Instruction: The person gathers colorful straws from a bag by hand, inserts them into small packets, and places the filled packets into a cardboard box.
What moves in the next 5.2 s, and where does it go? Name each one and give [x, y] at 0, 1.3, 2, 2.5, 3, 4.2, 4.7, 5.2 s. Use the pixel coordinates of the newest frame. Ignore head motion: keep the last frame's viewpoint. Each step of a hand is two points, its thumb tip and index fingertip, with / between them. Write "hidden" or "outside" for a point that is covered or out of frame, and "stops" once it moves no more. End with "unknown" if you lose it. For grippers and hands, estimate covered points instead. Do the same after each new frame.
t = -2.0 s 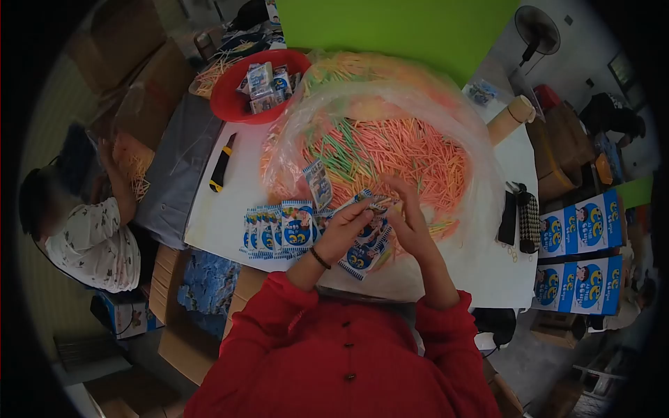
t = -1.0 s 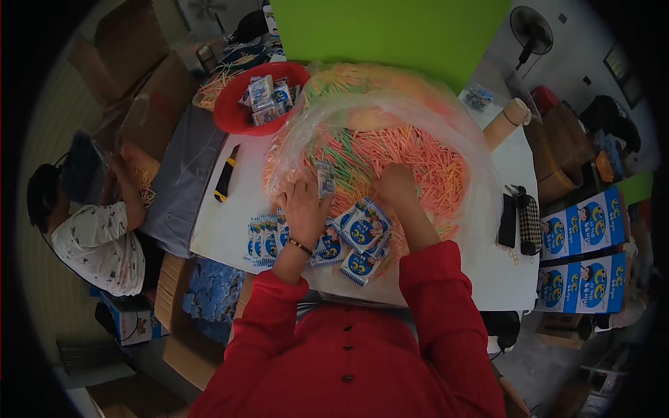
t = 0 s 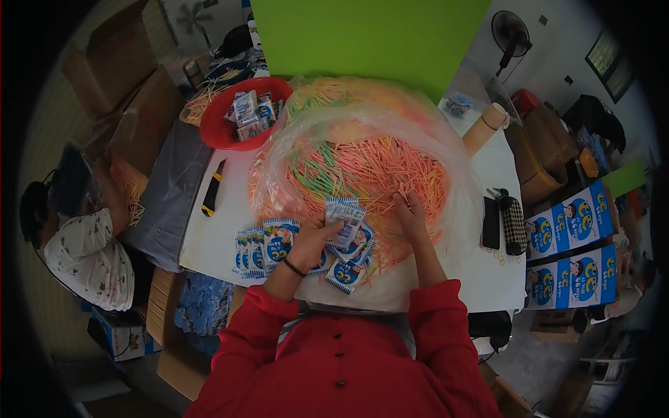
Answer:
blue and white packet: [341, 218] [343, 205] [337, 205] [334, 210] [332, 216] [350, 228] [359, 219] [343, 238]
bunch of colorful straws: [402, 192] [392, 212] [376, 208] [393, 207] [401, 203] [390, 198] [362, 209] hidden
left hand: [341, 223]/[346, 215] [334, 200]/[340, 194] [330, 204]/[327, 204] [317, 204]/[321, 184] [329, 211]/[340, 208] [353, 234]/[359, 232] [357, 223]/[364, 210] [345, 255]/[341, 229]
right hand: [394, 197]/[393, 191] [382, 209]/[381, 203] [372, 210]/[377, 201] [387, 207]/[388, 198] [396, 204]/[394, 201] [384, 200]/[376, 202] [360, 225]/[359, 194] [355, 242]/[354, 237]

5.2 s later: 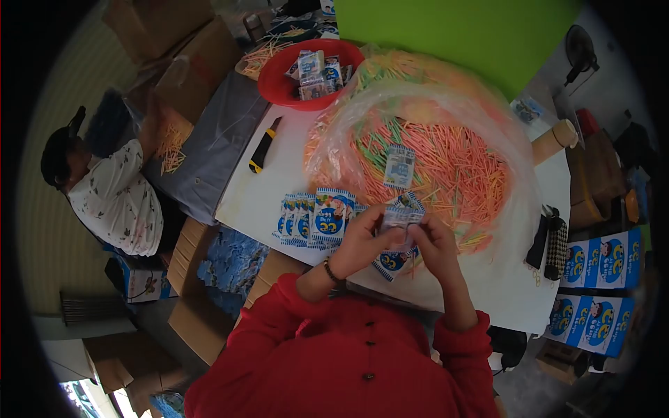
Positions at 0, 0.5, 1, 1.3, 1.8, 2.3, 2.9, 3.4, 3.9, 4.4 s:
blue and white packet: [400, 224] [337, 207] stops
blue and white packet: [399, 167] [399, 167] [390, 165] [397, 184] [403, 205] [392, 211] [407, 223] [410, 218] [406, 217] [414, 219]
bunch of colorful straws: hidden hidden [457, 138] [474, 150] [454, 195] [465, 198] [460, 200] [461, 204] [467, 209] [435, 205]
left hand: [401, 242]/[401, 214] [392, 185]/[381, 166] [393, 167]/[384, 162] [393, 177]/[398, 170] [398, 199]/[409, 196] [385, 204]/[395, 200] [402, 216]/[412, 215] [407, 215]/[414, 217] [411, 226]/[412, 225] [413, 229]/[418, 224]
right hand: [412, 231]/[412, 225] [465, 171]/[467, 165] [451, 140]/[462, 123] [467, 156]/[467, 149] [448, 198]/[449, 192] [458, 196]/[461, 192] [455, 205]/[456, 196] [460, 205]/[453, 202] [465, 204]/[453, 210] [424, 212]/[422, 198]

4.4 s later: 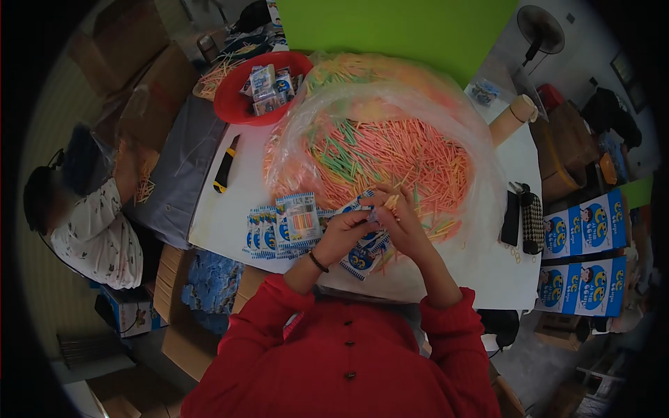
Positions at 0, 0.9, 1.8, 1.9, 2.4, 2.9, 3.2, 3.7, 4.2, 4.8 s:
blue and white packet: [374, 216] [376, 213] [293, 217] stops
blue and white packet: [371, 220] [371, 220] [371, 220] [371, 220] [371, 220] [375, 208] [379, 209] [359, 205] stops
bunch of colorful straws: hidden hidden hidden hidden [454, 156] [431, 187] [447, 181] [427, 191] [448, 204] [447, 197]
pale green straw: hidden hidden hidden hidden hidden hidden hidden [411, 204] [403, 224] hidden
left hand: [375, 226]/[380, 221] [371, 220]/[377, 204] [346, 231]/[347, 209] [353, 224]/[351, 205] [359, 211]/[351, 205] [360, 195]/[361, 192] [366, 201]/[368, 194] [398, 210]/[394, 197] [381, 242]/[389, 246] [231, 59]/[229, 56]
right hand: [381, 207]/[378, 194] [388, 221]/[393, 183] [453, 126]/[446, 123] [453, 128]/[447, 127] [446, 156]/[442, 152] [429, 186]/[426, 182] [443, 177]/[437, 177] [441, 179]/[433, 178] [465, 191]/[458, 193] [459, 185]/[454, 187]

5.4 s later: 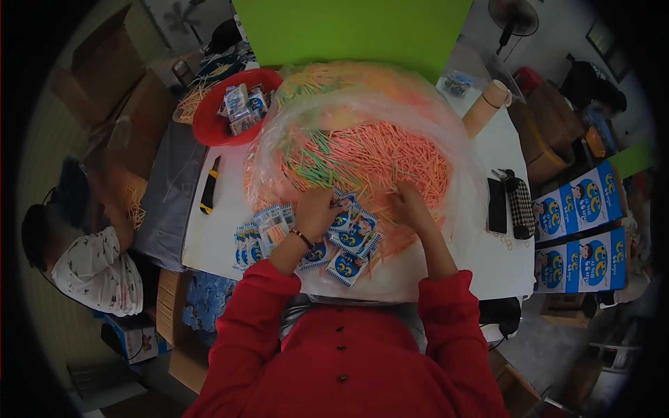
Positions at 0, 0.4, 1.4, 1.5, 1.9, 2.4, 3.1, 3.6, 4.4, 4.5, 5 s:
blue and white packet: [343, 212] [345, 208] [356, 227] [357, 226] [361, 225] [345, 248] [267, 234] stops
blue and white packet: hidden hidden [336, 209] [336, 209] [336, 209] [336, 209] [336, 209] [333, 207] [333, 216] [332, 215] [352, 228]
bunch of colorful straws: [396, 188] [412, 188] [379, 204] [373, 208] [367, 220] hidden hidden hidden hidden hidden hidden
bunch of colorful straws: hidden hidden hidden hidden hidden hidden hidden hidden [414, 183] [407, 185] [406, 197]
left hand: [343, 207]/[331, 202] [345, 208]/[348, 198] [350, 233]/[357, 225] [350, 233]/[357, 225] [351, 235]/[358, 223] [337, 254]/[331, 223] [331, 207]/[322, 200] [333, 198]/[335, 201] [329, 208]/[337, 204] [328, 207]/[335, 202] [344, 221]/[352, 218]
right hand: [387, 196]/[397, 198] [404, 190]/[400, 188] [381, 200]/[372, 201] [374, 204]/[367, 208] [358, 233]/[356, 206] [354, 252]/[353, 239] [419, 151]/[422, 148] [416, 121]/[411, 118] [413, 176]/[410, 175] [402, 183]/[402, 180] [414, 184]/[407, 180]

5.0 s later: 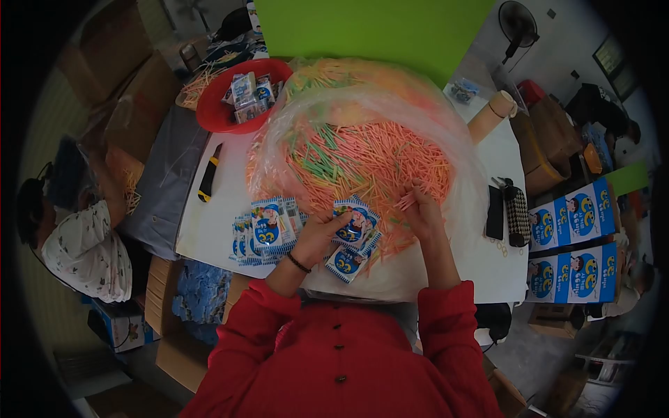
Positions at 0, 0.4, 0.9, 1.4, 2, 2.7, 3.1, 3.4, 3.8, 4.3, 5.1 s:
blue and white packet: [354, 224] [344, 212] [346, 221] [350, 221] [360, 215] [365, 201] [335, 209] [277, 222] [271, 224] stops
bunch of colorful straws: [409, 196] [395, 201] [400, 192] [407, 197] [384, 195] hidden hidden hidden hidden hidden hidden
bunch of colorful straws: hidden hidden hidden hidden hidden hidden hidden hidden [445, 216] [445, 199] [399, 202]
left hand: [348, 215]/[355, 213] [342, 202]/[351, 206] [345, 214]/[353, 210] [343, 213]/[354, 214] [356, 222]/[364, 218] [363, 203]/[371, 189] [335, 206]/[336, 195] [260, 216]/[253, 202] [326, 230]/[320, 208] [353, 217]/[340, 211] [357, 209]/[344, 207]
right hand: [417, 184]/[411, 180] [390, 203]/[388, 200] [398, 204]/[397, 195] [403, 199]/[397, 195] [379, 199]/[371, 196] [374, 202]/[379, 171] [415, 204]/[418, 195] [435, 234]/[428, 224] [442, 223]/[441, 218] [439, 199]/[436, 202] [387, 215]/[393, 203]

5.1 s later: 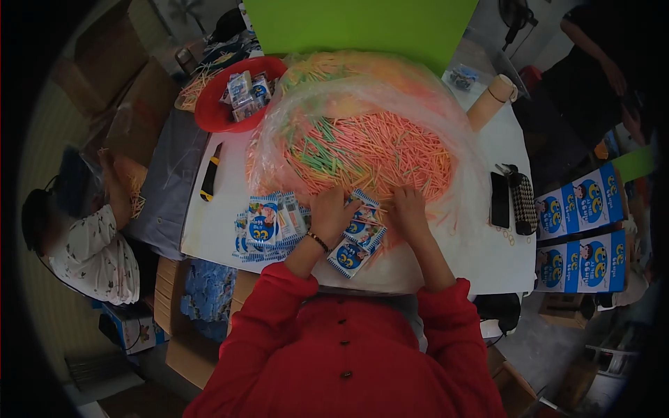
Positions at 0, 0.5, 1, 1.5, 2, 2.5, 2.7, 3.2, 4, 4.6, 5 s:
blue and white packet: [361, 213] [354, 194] [349, 193] [352, 200] [352, 208] [358, 209] [360, 212] [361, 212] [260, 213] stops
blue and white packet: hidden hidden hidden hidden hidden hidden hidden hidden [353, 214] [353, 214] [368, 214]
bunch of colorful straws: [400, 192] [408, 183] [412, 188] [397, 191] [418, 187] [387, 188] [383, 192] hidden hidden hidden hidden
bunch of colorful straws: hidden hidden hidden hidden hidden hidden hidden hidden [396, 225] [424, 221] [420, 206]
left hand: [357, 201]/[343, 199] [344, 186]/[341, 179] [348, 193]/[348, 174] [341, 191]/[351, 188] [349, 205]/[353, 201] [356, 216]/[361, 208] [358, 219]/[363, 209] [358, 215]/[364, 196] [316, 211]/[306, 196] [345, 215]/[340, 199] [356, 210]/[364, 196]
right hand: [388, 205]/[394, 193] [396, 189]/[399, 182] [419, 172]/[412, 173] [397, 193]/[393, 186] [415, 184]/[412, 178] [379, 189]/[376, 184] [376, 193]/[369, 195] [371, 212]/[375, 189] [414, 234]/[404, 222] [418, 230]/[418, 223] [417, 211]/[413, 206]

